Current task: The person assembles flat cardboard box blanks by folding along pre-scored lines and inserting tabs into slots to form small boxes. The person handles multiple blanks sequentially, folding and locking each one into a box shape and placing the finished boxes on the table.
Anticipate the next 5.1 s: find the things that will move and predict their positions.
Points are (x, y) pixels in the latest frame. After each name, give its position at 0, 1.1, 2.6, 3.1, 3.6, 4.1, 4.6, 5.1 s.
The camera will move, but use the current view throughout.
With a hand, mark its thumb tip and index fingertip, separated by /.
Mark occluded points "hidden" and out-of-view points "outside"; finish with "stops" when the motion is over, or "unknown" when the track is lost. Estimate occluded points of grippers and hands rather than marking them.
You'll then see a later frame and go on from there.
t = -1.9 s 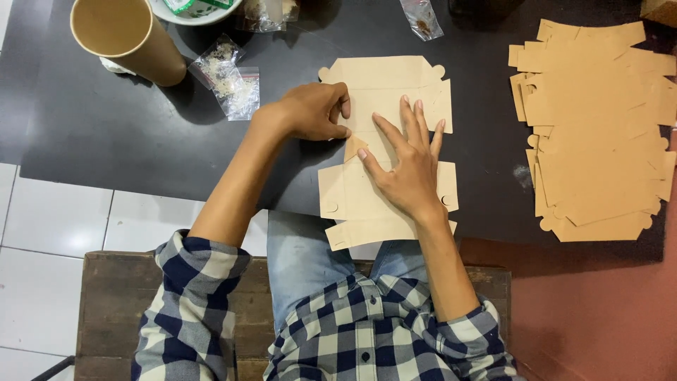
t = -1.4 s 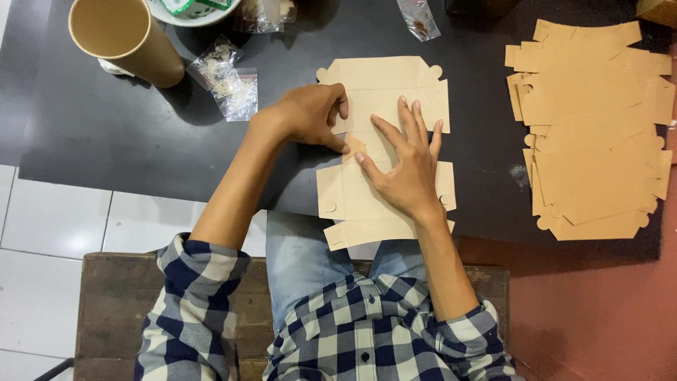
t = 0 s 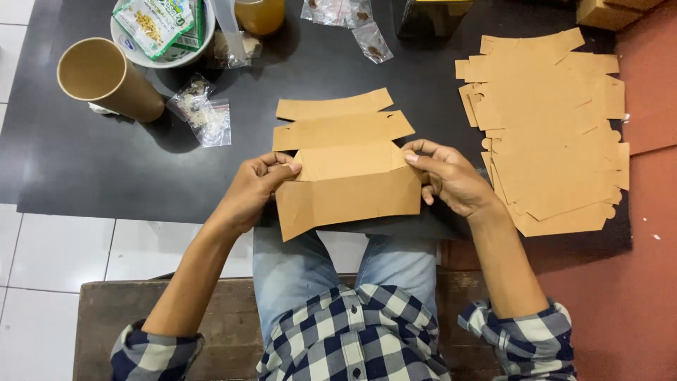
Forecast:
flat kraft cardboard box blank: (347, 164) (337, 154) stops
left hand: (295, 167)/(295, 167) (297, 160)/(292, 155) (387, 196)/(363, 153) stops
right hand: (411, 157)/(403, 152) (388, 172)/(388, 150) (370, 157)/(378, 136) (373, 148)/(376, 129) (370, 157)/(373, 131) (372, 144)/(373, 127) (368, 157)/(370, 130) (371, 146)/(369, 125)

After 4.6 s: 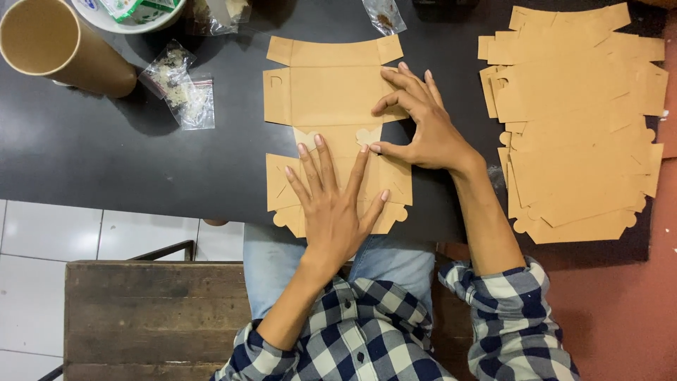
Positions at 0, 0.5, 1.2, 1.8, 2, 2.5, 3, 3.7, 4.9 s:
left hand: (388, 190)/(365, 143) (388, 191)/(365, 143) (387, 191)/(364, 143) (385, 191)/(345, 143) (385, 190)/(336, 146) (370, 208)/(318, 143) (285, 136)/(282, 113) (293, 158)/(283, 115) (295, 158)/(283, 118)
right hand: (371, 149)/(376, 118) (376, 137)/(375, 112) (373, 146)/(371, 113) (379, 125)/(365, 117) (373, 140)/(344, 131) (357, 156)/(316, 145) (331, 144)/(316, 138) (329, 141)/(317, 137) (327, 140)/(316, 136)

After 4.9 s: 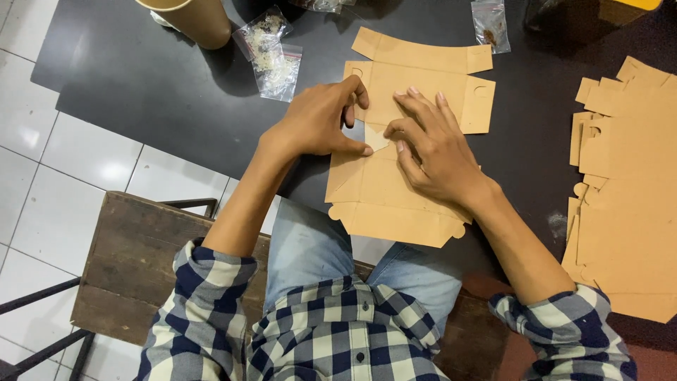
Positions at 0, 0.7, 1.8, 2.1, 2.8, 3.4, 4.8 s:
flat kraft cardboard box blank: (408, 142) (408, 142) (408, 141) (408, 141) (412, 143) (411, 146) (402, 162)
left hand: (362, 151)/(362, 109) (361, 140)/(363, 107) (362, 136)/(363, 108) (361, 150)/(364, 108) (365, 129)/(364, 107) (358, 151)/(367, 136) (360, 143)/(345, 111)
right hand: (399, 142)/(390, 136) (399, 142)/(389, 136) (400, 143)/(391, 135) (400, 143)/(390, 136) (426, 127)/(410, 125) (476, 154)/(460, 142) (482, 156)/(475, 133)

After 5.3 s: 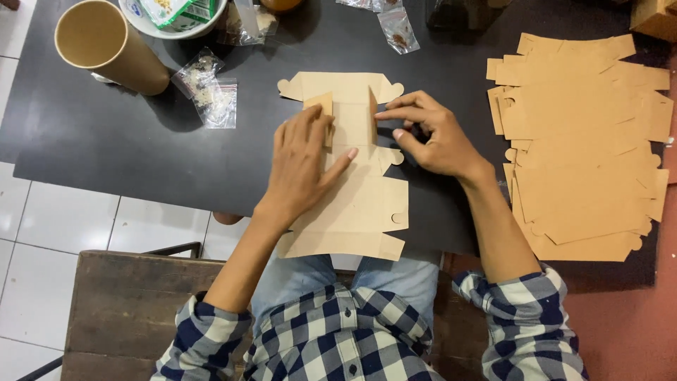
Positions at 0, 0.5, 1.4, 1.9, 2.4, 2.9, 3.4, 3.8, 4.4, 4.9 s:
flat kraft cardboard box blank: (342, 164) (338, 161) (342, 159) (347, 157) (346, 154) (345, 157) (347, 162) (344, 160) (353, 147) (353, 150)
left hand: (354, 154)/(331, 119) (383, 177)/(363, 119) (388, 176)/(367, 115) (388, 174)/(366, 122) (388, 174)/(368, 120) (385, 174)/(365, 122) (367, 159)/(365, 129) (360, 106)/(357, 100) (332, 54)/(331, 62) (310, 98)/(320, 77)
right hand: (395, 132)/(379, 116) (370, 141)/(385, 105) (372, 109)/(384, 87) (374, 136)/(376, 91) (376, 135)/(376, 88) (377, 112)/(378, 85) (378, 109)/(378, 82) (372, 136)/(374, 80) (381, 98)/(380, 83) (380, 106)/(382, 84)

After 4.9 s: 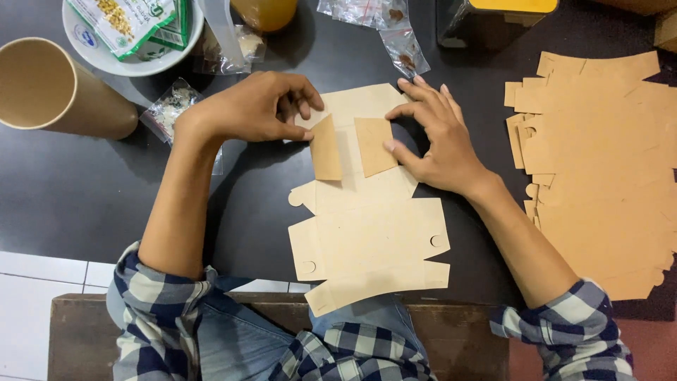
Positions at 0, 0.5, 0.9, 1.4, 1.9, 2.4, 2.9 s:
left hand: (308, 138)/(318, 112) (313, 150)/(325, 114) (312, 151)/(325, 116) (313, 185)/(330, 116) (312, 145)/(324, 114) (308, 174)/(328, 120) (311, 161)/(325, 117)
right hand: (387, 144)/(390, 120) (387, 140)/(395, 130) (387, 162)/(338, 151) (386, 160)/(336, 151) (387, 161)/(337, 151) stops

